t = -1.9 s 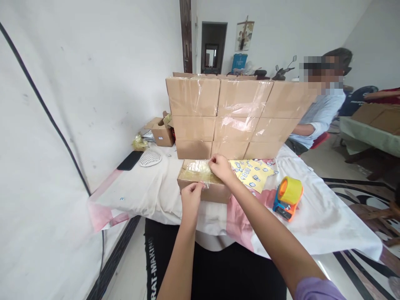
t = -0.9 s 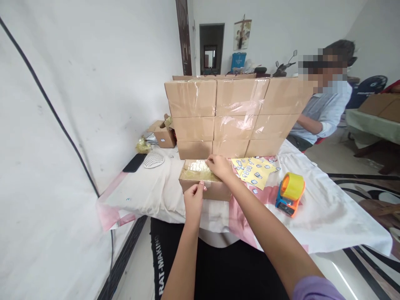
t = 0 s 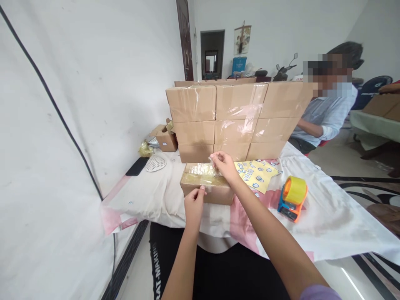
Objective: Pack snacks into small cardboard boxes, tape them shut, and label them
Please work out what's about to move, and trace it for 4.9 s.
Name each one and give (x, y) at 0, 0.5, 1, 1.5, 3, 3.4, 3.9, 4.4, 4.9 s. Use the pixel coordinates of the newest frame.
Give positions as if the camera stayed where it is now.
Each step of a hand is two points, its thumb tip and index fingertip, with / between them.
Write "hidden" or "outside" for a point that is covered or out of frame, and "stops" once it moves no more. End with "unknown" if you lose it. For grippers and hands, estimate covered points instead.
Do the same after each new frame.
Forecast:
small cardboard box: (207, 183) (207, 183) (207, 183) (207, 183) (207, 183) (207, 183) (204, 185) (203, 188) (204, 194)
strip of clear tape: (208, 175) (210, 165) (212, 157) (214, 162) (207, 171) (205, 174) (206, 173) hidden hidden
left hand: (203, 186)/(206, 196) (191, 174)/(191, 184) (207, 151)/(204, 158) (206, 165)/(205, 169) (202, 181)/(205, 182) (200, 185)/(203, 187) (208, 197)/(209, 184) (203, 200)/(209, 193) (199, 204)/(204, 198)
right hand: (211, 154)/(212, 158) (213, 153)/(215, 158) (217, 151)/(218, 158) (221, 149)/(221, 159) (211, 155)/(207, 166) (209, 157)/(206, 169) (207, 156)/(204, 167) (211, 155)/(211, 164) (250, 197)/(245, 202)

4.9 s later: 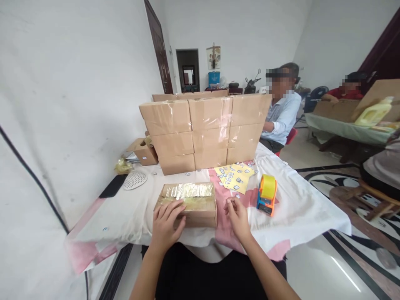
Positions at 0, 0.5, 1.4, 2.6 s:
small blue and white label: (227, 201) (216, 205) (214, 194) hidden
right hand: (229, 200)/(225, 206) (219, 207)/(214, 209) (219, 210)/(215, 193) (233, 185)/(228, 187)

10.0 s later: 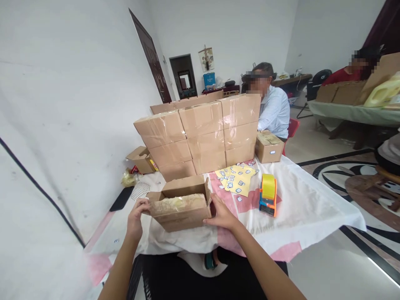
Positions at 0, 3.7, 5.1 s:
right hand: (204, 223)/(207, 192) (211, 222)/(215, 230) unknown

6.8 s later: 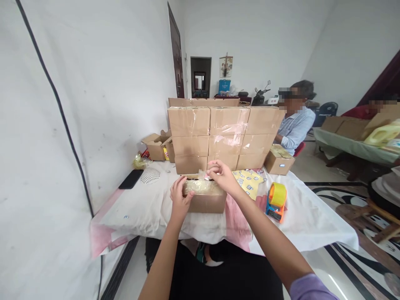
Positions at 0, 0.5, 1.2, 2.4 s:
small cardboard box: (204, 193) (202, 193) (202, 193) (194, 193)
strip of clear tape: (203, 175) (198, 181) stops
left hand: (193, 190)/(187, 178) (190, 187)/(188, 179) (191, 186)/(189, 181) (204, 199)/(203, 192)
right hand: (207, 170)/(208, 165) (203, 179)/(202, 174) (203, 180)/(201, 174) (211, 181)/(206, 174)

